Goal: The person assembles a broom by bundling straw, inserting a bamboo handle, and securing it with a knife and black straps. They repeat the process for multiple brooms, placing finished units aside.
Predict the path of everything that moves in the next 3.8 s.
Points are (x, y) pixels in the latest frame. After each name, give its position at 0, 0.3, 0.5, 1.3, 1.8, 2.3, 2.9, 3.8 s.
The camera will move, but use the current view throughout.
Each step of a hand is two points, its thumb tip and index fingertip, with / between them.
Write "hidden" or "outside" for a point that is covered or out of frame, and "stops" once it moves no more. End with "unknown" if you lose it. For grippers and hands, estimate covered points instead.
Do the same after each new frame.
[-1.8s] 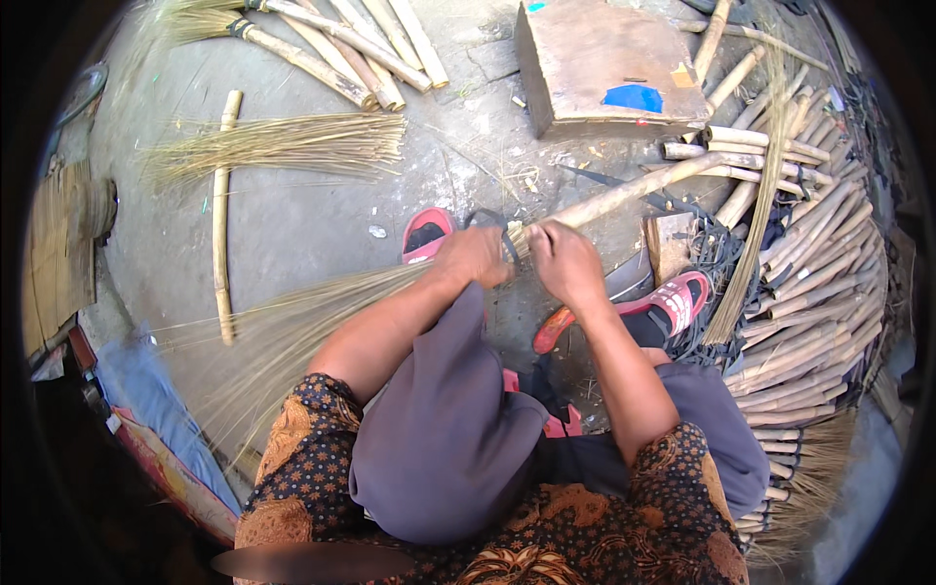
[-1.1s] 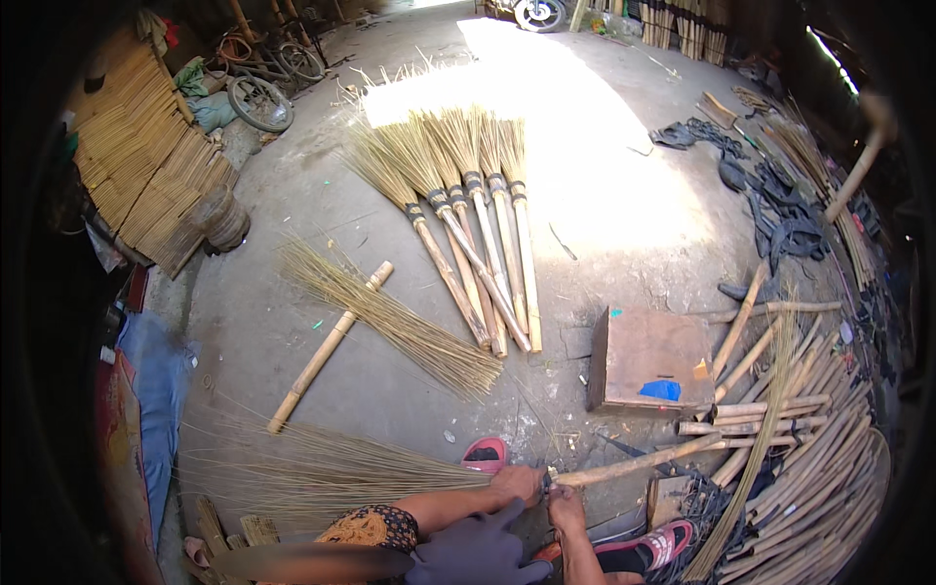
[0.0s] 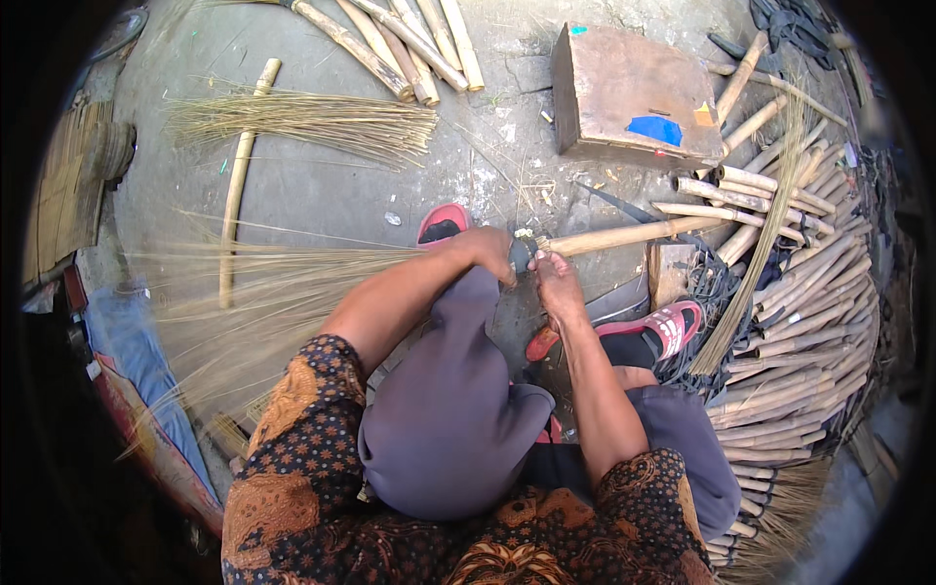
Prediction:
straw broom with bamboo handle: (535, 250) (530, 246) (531, 243) (539, 248) (544, 249) (541, 250) (545, 269) (533, 250)
black rubber strap: (524, 256) (520, 250) (531, 248) (528, 252) (534, 253) (531, 252) (529, 275) (524, 252)
left hand: (509, 282)/(495, 255) (503, 264)/(498, 240) (494, 250)/(492, 239) (519, 287)/(524, 254) (518, 276)/(506, 258) (530, 267)/(507, 239) (526, 278)/(523, 282) (538, 276)/(521, 240)
right hand: (537, 251)/(528, 266) (536, 241)/(527, 253) (550, 263)/(539, 272) (543, 251)/(532, 263) (541, 269)/(531, 281) (541, 270)/(531, 286) (542, 281)/(534, 278) (539, 226)/(540, 225)

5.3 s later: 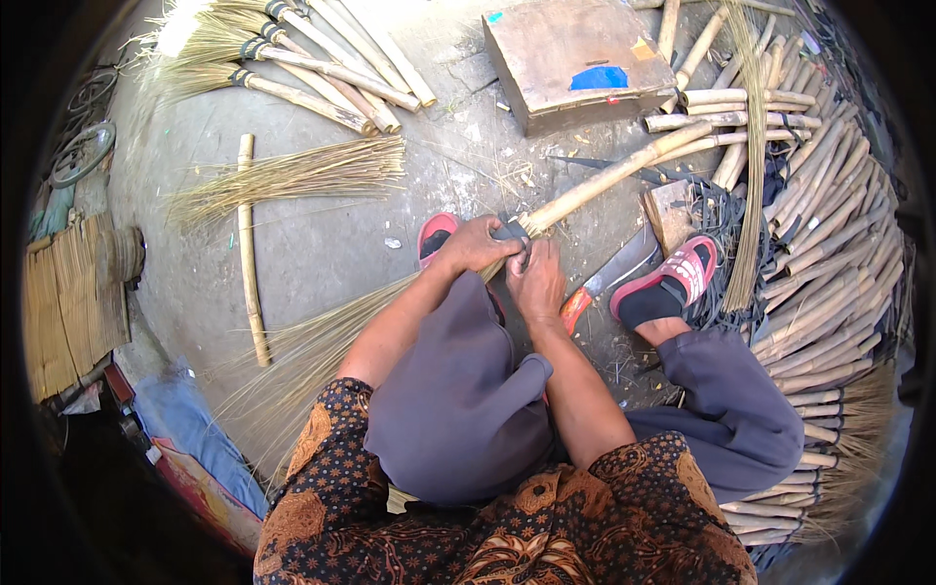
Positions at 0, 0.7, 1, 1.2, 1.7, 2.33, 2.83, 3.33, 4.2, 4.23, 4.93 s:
large knife with red handle: (603, 278) (609, 276) (607, 266) (612, 268) (558, 252) (564, 258) (579, 245) (549, 262) (575, 257) (571, 257) (559, 260)
left hand: (519, 248)/(501, 241) (510, 264)/(496, 226) (498, 264)/(477, 233) (497, 262)/(471, 235) (486, 258)/(470, 233) (480, 240)/(475, 235) (485, 261)/(471, 235) (480, 265)/(465, 233) (492, 261)/(474, 233) stops
right hand: (522, 254)/(532, 251) (578, 283)/(615, 282) (573, 266)/(582, 270) (586, 282)/(589, 286) (567, 274)/(576, 279) (569, 270)/(571, 282) (578, 265)/(586, 272) (561, 284)/(568, 290) (573, 277)/(576, 280) (568, 282)/(573, 285) (564, 282)/(571, 285)

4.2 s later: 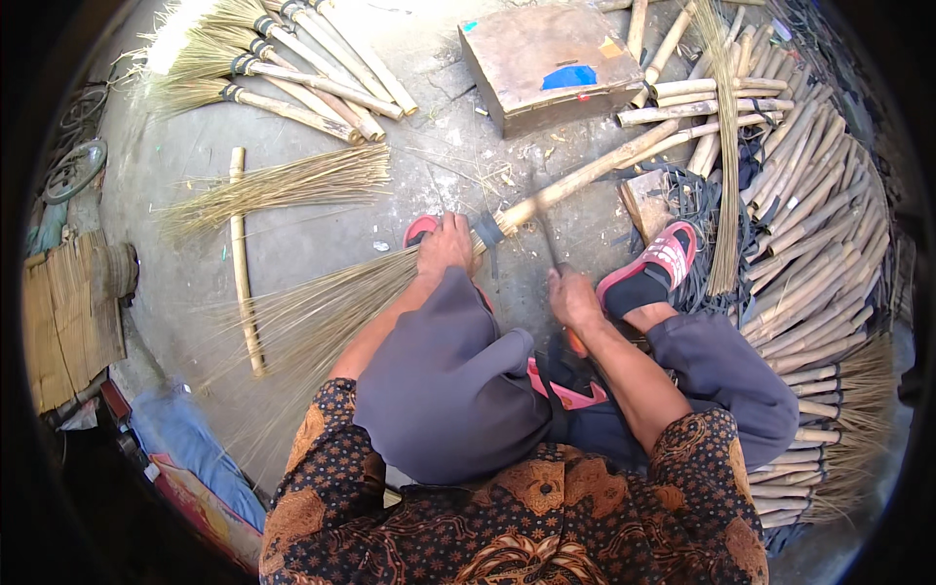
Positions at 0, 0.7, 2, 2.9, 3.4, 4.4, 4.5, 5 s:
straw broom with bamboo handle: (497, 227) (495, 221) (487, 219) (489, 234) (505, 231) (509, 229) (521, 233) (521, 222)
large knife with red handle: (553, 249) (542, 253) (534, 254) (576, 249) stops
black rubber strap: (487, 231) (485, 226) (477, 225) (484, 238) (503, 236) (502, 236) (518, 241) (519, 229)
left hand: (478, 258)/(459, 232) (475, 255)/(459, 227) (479, 247)/(456, 219) (467, 270)/(450, 237) (464, 264)/(460, 248) (475, 278)/(458, 245) (485, 282)/(475, 248) (490, 274)/(469, 234)
right hand: (552, 274)/(558, 277) (548, 274)/(555, 277) (541, 276)/(550, 276) (488, 256)/(486, 228) (508, 191)/(516, 194) (507, 276)/(512, 279) (528, 283)/(533, 285) (522, 253)/(520, 258)

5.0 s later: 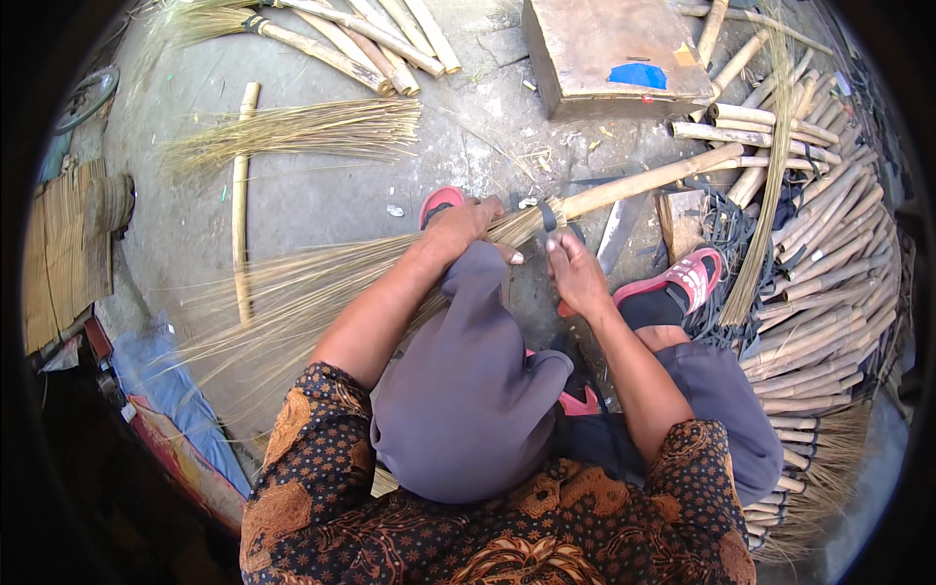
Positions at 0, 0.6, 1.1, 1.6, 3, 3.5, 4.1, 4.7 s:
black rubber strap: (548, 219) (520, 212) (514, 212) (519, 237) (512, 232) (529, 236) (529, 233) (523, 226)
left hand: (510, 264)/(494, 215) (495, 235)/(487, 224) (494, 228)/(489, 213) (498, 238)/(496, 213) (504, 247)/(499, 220) (511, 262)/(515, 238) (523, 269)/(524, 251) (519, 262)/(524, 238)
right hand: (547, 247)/(543, 250) (525, 214)/(523, 208) (513, 209)/(524, 199) (525, 269)/(524, 271) (522, 210)/(515, 231) (533, 245)/(525, 262) (539, 244)/(531, 262) (532, 230)/(523, 245)

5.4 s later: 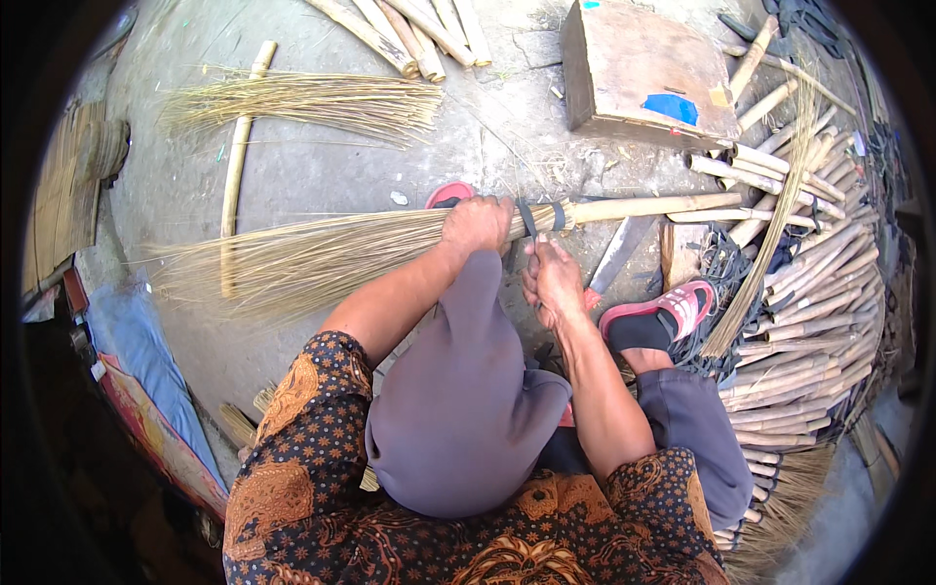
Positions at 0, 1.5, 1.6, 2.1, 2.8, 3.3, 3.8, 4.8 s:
straw broom with bamboo handle: (559, 215) (562, 239) (560, 228) (556, 217) (555, 213) (552, 214) (501, 198) outside
black rubber strap: (526, 219) (548, 245) (547, 233) (538, 235) (543, 233) (545, 229) (463, 227) hidden
left hand: (504, 242)/(496, 209) (529, 256)/(513, 260) (531, 252)/(519, 242) (523, 253)/(513, 217) (522, 242)/(500, 212) (524, 245)/(500, 211) (444, 248)/(454, 193) (403, 453)/(406, 431)
right hand: (541, 236)/(527, 250) (532, 247)/(530, 231) (534, 248)/(532, 239) (531, 211)/(534, 203) (525, 253)/(535, 257) (534, 245)/(545, 243) (663, 225)/(700, 203) (514, 82)/(535, 89)

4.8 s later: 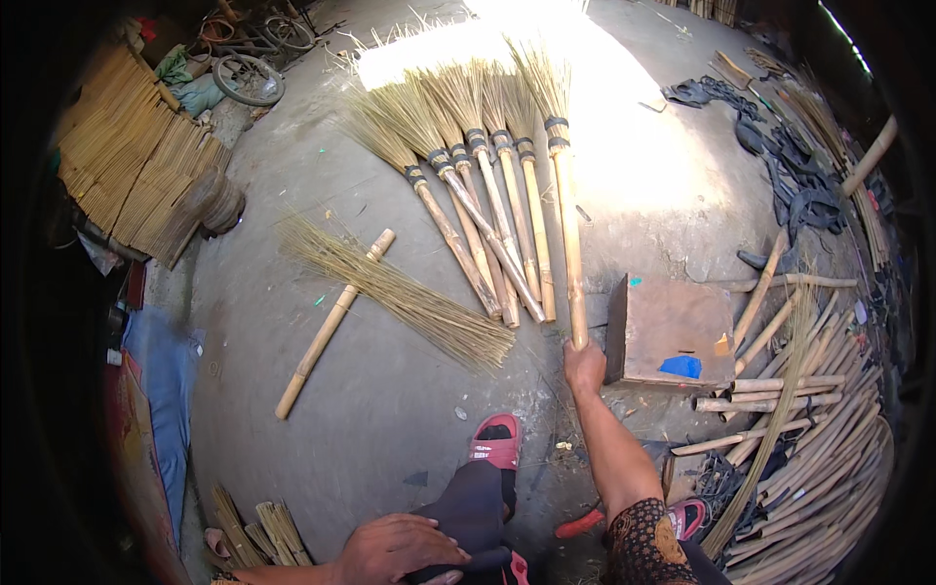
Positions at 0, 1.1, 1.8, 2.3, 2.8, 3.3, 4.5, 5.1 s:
black rubber strap: (556, 123) (555, 147) (555, 147) hidden hidden hidden hidden hidden
loose bundle of straw: (407, 297) (407, 297) (407, 297) (413, 297) (414, 317) (420, 310) (329, 298) (328, 285)
left hand: (455, 573)/(465, 558) (451, 567)/(457, 558) (418, 350)/(420, 369) (443, 289)/(404, 323) (419, 308)/(422, 308) (438, 293)/(436, 308) (383, 310)/(376, 307) (392, 314)/(397, 343)
right hand: (569, 340)/(583, 346) (549, 361)/(552, 352) (767, 505)/(772, 492) (772, 518)/(772, 514) (764, 518)/(763, 514) (762, 525)/(761, 522) (762, 512)/(761, 504) (768, 511)/(770, 505)

